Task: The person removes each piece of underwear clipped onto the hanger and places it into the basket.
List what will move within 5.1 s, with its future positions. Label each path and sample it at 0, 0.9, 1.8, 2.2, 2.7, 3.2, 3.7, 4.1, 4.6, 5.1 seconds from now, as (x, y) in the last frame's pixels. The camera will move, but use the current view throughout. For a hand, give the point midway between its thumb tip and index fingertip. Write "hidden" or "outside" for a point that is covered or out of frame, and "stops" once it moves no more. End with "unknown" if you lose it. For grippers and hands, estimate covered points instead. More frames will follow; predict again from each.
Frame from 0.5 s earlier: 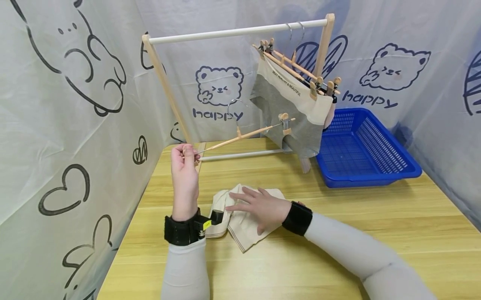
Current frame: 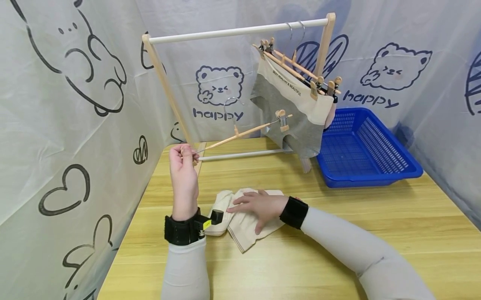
cream underwear: (242, 220) (243, 220) (251, 212) (253, 195) (263, 172) (297, 146) (348, 128) (384, 120) (378, 120) (364, 135)
wooden clip hanger: (238, 136) (234, 133) (230, 130) (228, 129) (224, 127) (218, 125) (216, 124) (212, 123) (209, 122) (208, 121)
left hand: (185, 146) (182, 146) (178, 147) (176, 146) (173, 146) (169, 147) (167, 148) (164, 149) (160, 149) (159, 149)
right hand: (239, 223) (244, 218) (250, 203) (256, 189) (271, 170) (307, 145) (355, 130) (391, 122) (387, 120) (375, 131)

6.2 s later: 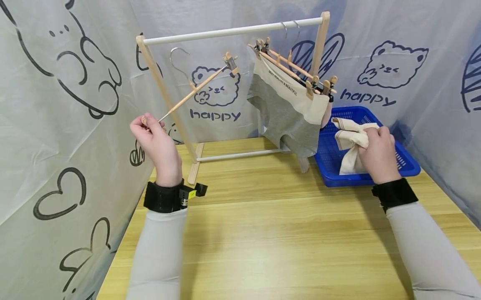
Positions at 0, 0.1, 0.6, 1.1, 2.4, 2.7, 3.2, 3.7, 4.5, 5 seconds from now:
cream underwear: (352, 141) (351, 141) (348, 144) (343, 148) (336, 160) (330, 160) stops
wooden clip hanger: (195, 90) (195, 88) (192, 81) (192, 79) (189, 73) (186, 73) (175, 72) (169, 72) (167, 73) (168, 76)
left hand: (145, 116) (144, 112) (143, 104) (142, 103) (136, 98) (134, 97) (125, 95) stops
right hand: (362, 139) (360, 140) (356, 142) (351, 147) (345, 154) (344, 149) (340, 145) (336, 144) (330, 147) (327, 147)

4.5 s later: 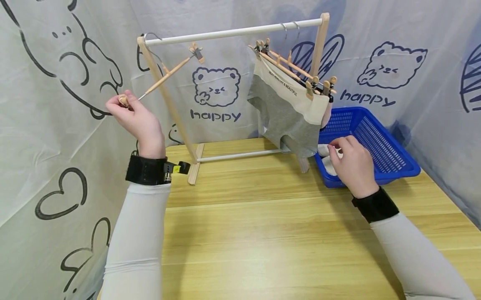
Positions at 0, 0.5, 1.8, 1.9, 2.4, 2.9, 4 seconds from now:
left hand: (123, 94) (125, 97) (124, 93) (124, 93) (125, 94) (129, 95) (138, 106)
right hand: (330, 147) (327, 147) (321, 149) stops

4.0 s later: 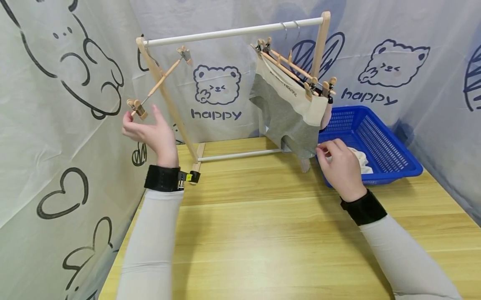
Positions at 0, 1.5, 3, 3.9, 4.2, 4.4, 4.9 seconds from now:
grey underwear with cream waistband: (288, 108) (288, 108) (288, 108) (288, 108) (288, 108) (288, 108) (294, 126)
left hand: (138, 107) (210, 107) (285, 99) (300, 93) (304, 92) stops

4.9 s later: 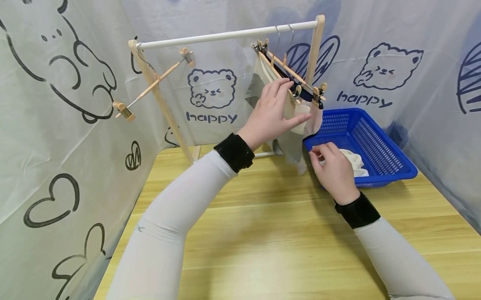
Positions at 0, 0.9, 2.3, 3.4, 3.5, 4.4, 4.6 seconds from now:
grey underwear with cream waistband: (287, 132) (276, 139) (273, 117) (266, 114) stops
wooden clip hanger: (273, 70) (268, 69) (265, 72) stops
left hand: (299, 98) (281, 90) (266, 95) (257, 98) (257, 96) (252, 91) (250, 90)

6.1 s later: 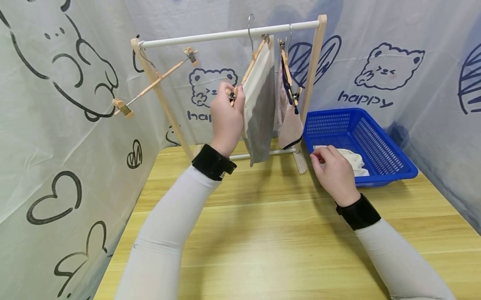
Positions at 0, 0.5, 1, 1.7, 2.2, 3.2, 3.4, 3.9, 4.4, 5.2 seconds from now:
grey underwear with cream waistband: (259, 105) (258, 109) (258, 114) (258, 119) (257, 125) (254, 135) (253, 137) (250, 141) (252, 145) (248, 148)
wooden clip hanger: (252, 64) (250, 68) (250, 73) (250, 79) (247, 84) (245, 98) (244, 101) (241, 108) (245, 111) (242, 115)
left hand: (237, 91) (234, 97) (231, 105) (229, 116) (226, 124) (223, 139) (222, 142) (220, 148) (220, 152) (214, 154)

